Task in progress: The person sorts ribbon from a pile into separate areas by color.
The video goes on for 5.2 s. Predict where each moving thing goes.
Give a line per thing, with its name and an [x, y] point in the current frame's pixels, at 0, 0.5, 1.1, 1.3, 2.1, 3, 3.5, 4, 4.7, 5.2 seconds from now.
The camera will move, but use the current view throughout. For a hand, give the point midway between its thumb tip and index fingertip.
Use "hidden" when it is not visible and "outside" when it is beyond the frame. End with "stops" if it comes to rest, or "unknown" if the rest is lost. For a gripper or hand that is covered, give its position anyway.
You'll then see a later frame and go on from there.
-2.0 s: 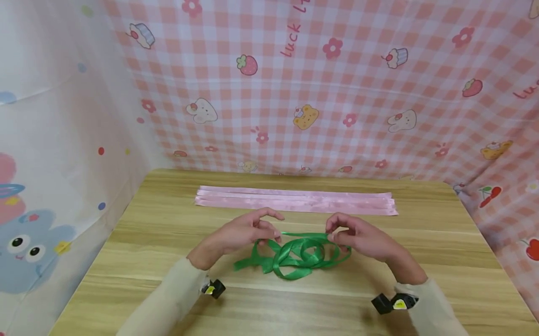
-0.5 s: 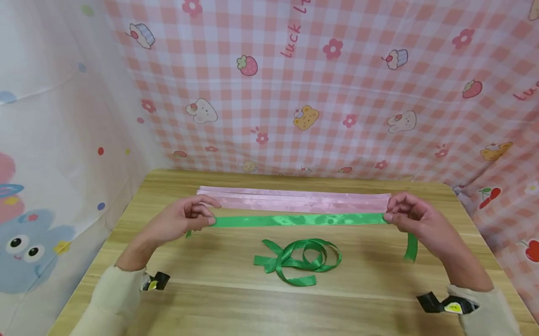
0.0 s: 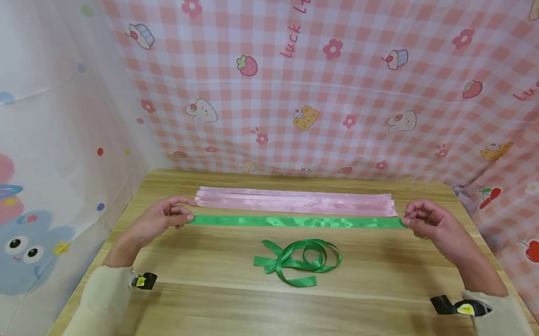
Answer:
green satin ribbon: [297, 244] [297, 244] [297, 244] [297, 244] [297, 244] [297, 244] [297, 244] [302, 255] [306, 253] [298, 240]
left hand: [198, 209] [192, 212] [196, 213] [197, 214] [199, 216] [223, 212] [287, 237] [288, 253] [289, 247] [272, 220]
right hand: [396, 215] [402, 222] [399, 222] [396, 222] [394, 224] [376, 217] [315, 235] [314, 249] [322, 250] [325, 241]

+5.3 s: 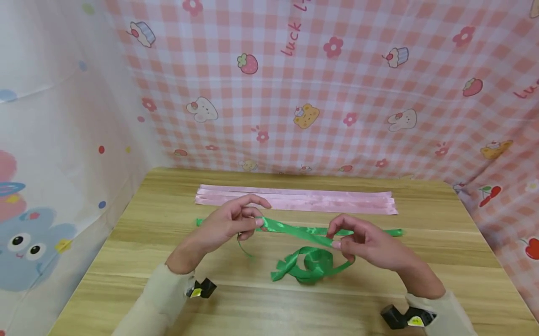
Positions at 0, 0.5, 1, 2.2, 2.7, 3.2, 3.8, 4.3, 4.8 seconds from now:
left hand: [266, 214] [242, 213] [219, 218] [190, 219] [192, 224] [200, 220] [201, 218] [201, 217] [209, 213]
right hand: [329, 237] [352, 231] [373, 229] [399, 234] [394, 237] [395, 232] [396, 230] [396, 230] [391, 224]

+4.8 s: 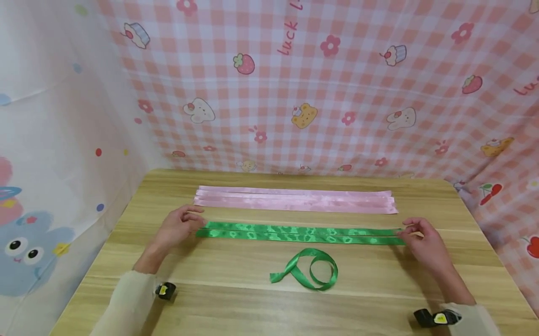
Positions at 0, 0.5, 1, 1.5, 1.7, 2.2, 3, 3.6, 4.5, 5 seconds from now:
green satin ribbon: [312, 253] [312, 253] [304, 255] [301, 262] [299, 255] [291, 255] [290, 245] [293, 244] [296, 250] [297, 251]
left hand: [208, 215] [269, 243] [294, 256] [295, 247] [294, 244] [279, 237] [232, 229] [205, 227] [194, 234] [192, 233]
right hand: [391, 224] [329, 242] [303, 250] [297, 248] [294, 244] [291, 252] [322, 237] [368, 238] [391, 243] [395, 243]

